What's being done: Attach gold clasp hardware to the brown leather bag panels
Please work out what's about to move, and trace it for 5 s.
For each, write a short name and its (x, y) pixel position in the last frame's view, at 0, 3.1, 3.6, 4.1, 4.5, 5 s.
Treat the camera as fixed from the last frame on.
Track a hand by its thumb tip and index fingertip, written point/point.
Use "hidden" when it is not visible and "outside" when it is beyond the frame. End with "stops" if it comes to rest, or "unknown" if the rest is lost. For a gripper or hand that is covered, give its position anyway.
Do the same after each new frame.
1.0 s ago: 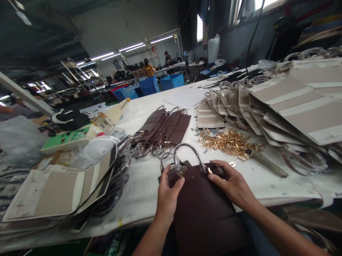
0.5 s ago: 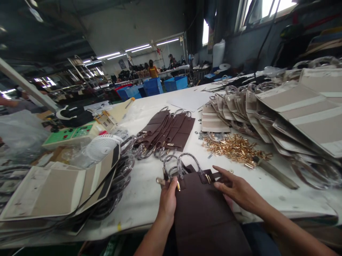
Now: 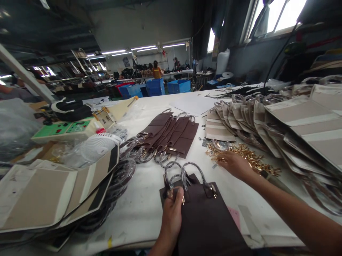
brown leather bag panel with handles and beige backing: (207, 224) hidden (208, 224) (208, 224) (207, 249) outside
small gold clasp: hidden hidden outside (211, 239) (199, 207) (193, 211)

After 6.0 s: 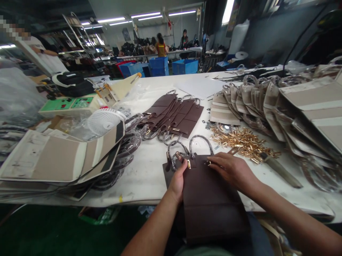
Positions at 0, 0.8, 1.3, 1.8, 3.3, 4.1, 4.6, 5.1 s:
left hand: (188, 159)/(195, 158) (190, 161)/(203, 163) (189, 160)/(200, 162) (190, 160)/(202, 161) (190, 161)/(200, 161) (190, 160)/(200, 161) (190, 160)/(200, 161) (190, 159)/(197, 159)
right hand: (212, 164)/(206, 160) (210, 167)/(202, 165) (209, 165)/(202, 163) (209, 165)/(203, 165) (206, 168)/(203, 167) (205, 165)/(202, 165) (207, 163)/(202, 164) (207, 161)/(202, 162)

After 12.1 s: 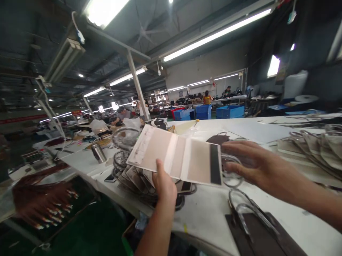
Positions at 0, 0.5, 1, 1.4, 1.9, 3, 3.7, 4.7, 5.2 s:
brown leather bag panel with handles and beige backing: (175, 156) (171, 160) (165, 164) stops
brown leather bag panel with handles and beige backing: (265, 238) (265, 238) outside outside outside outside outside outside outside
small gold clasp: hidden hidden hidden (331, 208) (277, 226) (281, 236) (285, 234) outside hidden
right hand: (227, 164)/(220, 149) (307, 229)/(296, 220) (323, 202)/(320, 197) (336, 212)/(326, 206) (282, 225)/(272, 224) (283, 243)/(283, 244) (287, 236)/(286, 240) outside unknown

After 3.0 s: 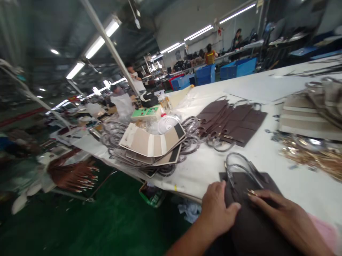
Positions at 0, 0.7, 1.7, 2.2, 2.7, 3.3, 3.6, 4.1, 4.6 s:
brown leather bag panel with handles and beige backing: (256, 224) (259, 224) (291, 226) outside outside (269, 228) (278, 226) (294, 245) outside
small gold clasp: (251, 193) (255, 191) (339, 201) hidden hidden outside outside outside (276, 197)
left hand: (236, 206)/(226, 182) (243, 202)/(240, 193) (260, 222)/(262, 206) (215, 227)/(205, 216) (269, 216)/outside (211, 178)/(211, 159) (229, 180)/(216, 159) (257, 206)/(252, 190) (274, 214)/(269, 200)
right hand: (251, 198)/(252, 198) (255, 193)/(255, 195) outside unknown

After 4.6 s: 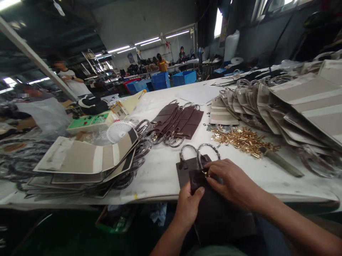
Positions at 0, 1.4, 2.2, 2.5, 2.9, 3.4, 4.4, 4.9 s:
brown leather bag panel with handles and beige backing: (222, 210) (210, 196) (210, 197) (210, 198) (212, 196) (207, 182) (211, 188) (211, 191)
small gold clasp: (206, 173) (198, 168) (196, 169) (197, 169) (195, 168) (185, 169) (199, 163) (200, 166)
small bunch of gold clasps: hidden hidden hidden hidden hidden (257, 151) (249, 163) (245, 160)
left hand: (205, 186)/(204, 177) (188, 168)/(197, 177) (190, 169)/(198, 179) (190, 169)/(198, 169) (192, 168)/(197, 166) (181, 167)/(173, 163) (201, 166)/(203, 162) (201, 170)/(199, 168)
right hand: (207, 178)/(208, 181) (198, 170)/(203, 176) (197, 170)/(196, 171) (197, 170)/(196, 172) (197, 167)/(194, 164) (251, 150)/(253, 143) (261, 165)/(256, 162) (239, 171)/(244, 175)

